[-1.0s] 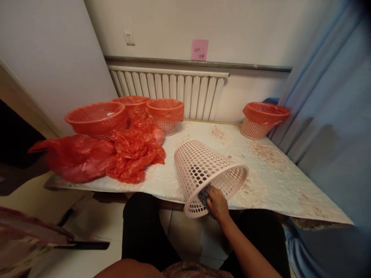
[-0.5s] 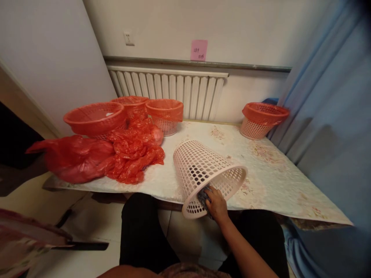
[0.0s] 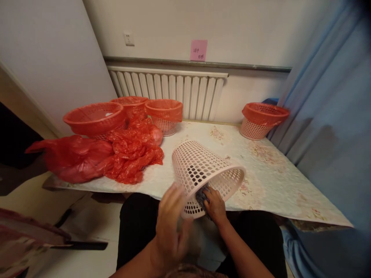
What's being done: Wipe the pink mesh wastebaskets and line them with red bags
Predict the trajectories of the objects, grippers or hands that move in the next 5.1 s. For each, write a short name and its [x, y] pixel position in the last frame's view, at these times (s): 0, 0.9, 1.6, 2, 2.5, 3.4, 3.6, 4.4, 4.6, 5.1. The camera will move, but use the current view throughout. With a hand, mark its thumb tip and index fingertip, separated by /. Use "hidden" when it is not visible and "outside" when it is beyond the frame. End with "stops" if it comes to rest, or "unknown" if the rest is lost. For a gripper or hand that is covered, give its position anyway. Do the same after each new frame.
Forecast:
unlined pink mesh wastebasket: [206, 175] [207, 172] [210, 176] [211, 176] [211, 175] [217, 173] [218, 174] [209, 175] stops
dark gray cleaning cloth: [201, 196] [190, 206] [195, 209] [209, 196] [200, 195] [208, 195] [209, 196] [195, 203] [207, 192] [197, 205]
left hand: [186, 215]/[182, 197] [184, 212]/[187, 209] [188, 211]/[189, 215] [189, 211]/[190, 214] [191, 211]/[193, 213] [200, 200]/[198, 206] [199, 210]/[199, 205] [188, 205]/[188, 208] [190, 204]/[189, 207] [192, 203]/[192, 204]
right hand: [208, 200]/[203, 191] [192, 204]/[185, 193] [189, 189]/[186, 181] [208, 180]/[205, 175] [195, 186]/[192, 181] [216, 199]/[212, 195] [216, 200]/[211, 195] [199, 203]/[192, 196] [214, 196]/[208, 192] [198, 200]/[192, 194]

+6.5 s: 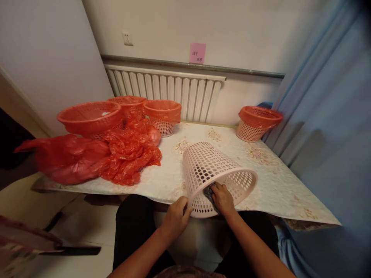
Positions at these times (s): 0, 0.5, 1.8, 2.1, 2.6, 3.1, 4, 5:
unlined pink mesh wastebasket: [216, 176] [216, 177] [216, 175] [216, 176] [220, 175] [226, 170] [230, 170] [227, 169]
dark gray cleaning cloth: [209, 193] [197, 208] hidden [208, 185] [209, 185] [207, 184] [217, 184] [206, 181]
left hand: [190, 206]/[188, 211] [190, 207]/[189, 210] [196, 203]/[195, 205] [200, 200]/[197, 203] [203, 212]/[202, 209] [199, 195]/[197, 198] [196, 190]/[195, 188] [192, 189]/[191, 189]
right hand: [216, 194]/[211, 189] [197, 200]/[192, 194] unknown

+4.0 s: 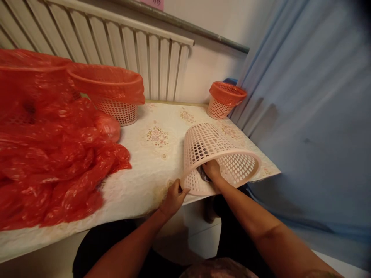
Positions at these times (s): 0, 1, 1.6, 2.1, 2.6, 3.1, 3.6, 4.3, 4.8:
dark gray cleaning cloth: [203, 171] [193, 172] stops
right hand: [203, 161]/[202, 157] [195, 169]/[193, 162] stops

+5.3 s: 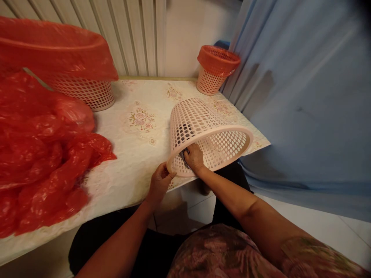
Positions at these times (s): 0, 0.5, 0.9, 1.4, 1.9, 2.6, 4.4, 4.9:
unlined pink mesh wastebasket: [205, 135] [204, 135] [187, 131] [188, 131] [190, 130] [175, 128] [183, 124] [162, 129]
dark gray cleaning cloth: [184, 155] [184, 155] [171, 156] [171, 165] [181, 156] [175, 165] [180, 148] [180, 148]
left hand: [176, 172]/[172, 166] [177, 172]/[174, 173] [166, 170]/[163, 175] [162, 169]/[158, 174] [177, 173]/[174, 169] [171, 175]/[168, 172] [175, 168]/[175, 166] [174, 174]/[172, 170]
right hand: [186, 151]/[184, 145] [186, 150]/[183, 144] [173, 155]/[167, 152] [169, 152]/[163, 145] [185, 154]/[179, 148] [164, 151]/[160, 150] [177, 141]/[173, 137] unknown

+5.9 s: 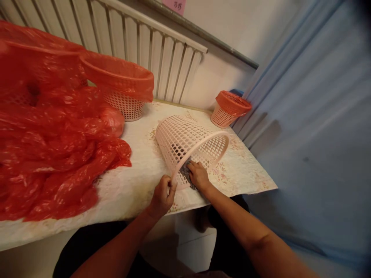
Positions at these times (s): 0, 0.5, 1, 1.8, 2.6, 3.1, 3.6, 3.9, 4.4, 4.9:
unlined pink mesh wastebasket: [189, 147] [190, 147] [190, 148] [190, 147] [188, 148] [189, 146] [190, 147] [190, 146] [196, 148] [204, 153]
dark gray cleaning cloth: [187, 170] [187, 169] [188, 167] [188, 165] [182, 181] [188, 172] [189, 166] [183, 179] [187, 174] [193, 170]
left hand: [174, 185]/[173, 185] [180, 187]/[177, 183] [182, 188]/[180, 184] [183, 187]/[182, 186] [177, 186]/[174, 187] [176, 185]/[174, 186] [174, 184]/[172, 184] [179, 186]/[178, 182] [177, 183]/[175, 180] [176, 183]/[173, 181]
right hand: [191, 172]/[185, 169] [192, 171]/[187, 165] [193, 171]/[189, 164] [193, 170]/[189, 163] [178, 172]/[173, 165] [186, 161]/[181, 155] [190, 162]/[185, 161] [177, 165]/[173, 163] [187, 166]/[181, 160] [195, 167]/[189, 162]

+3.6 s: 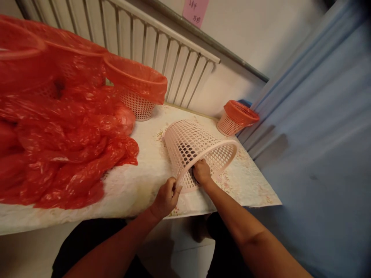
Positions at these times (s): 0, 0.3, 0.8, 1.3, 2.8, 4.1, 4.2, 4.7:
unlined pink mesh wastebasket: [197, 151] [198, 151] [203, 153] [211, 159] [208, 173] [214, 178] [210, 178] [204, 179]
dark gray cleaning cloth: [194, 171] [187, 183] [191, 178] [197, 175] [197, 177] [193, 182] [189, 182] [186, 182]
left hand: [179, 187]/[177, 187] [183, 189]/[182, 185] [181, 186]/[180, 183] [181, 187]/[178, 184] [190, 209]/[185, 205] [196, 212]/[192, 208] [189, 214]/[184, 209] [186, 219]/[180, 220]
right hand: [195, 167]/[190, 166] [182, 168]/[178, 166] [192, 171]/[187, 164] [200, 172]/[194, 167] [202, 188]/[195, 181] [196, 191]/[191, 182] [193, 191]/[189, 182] [191, 192]/[186, 186]

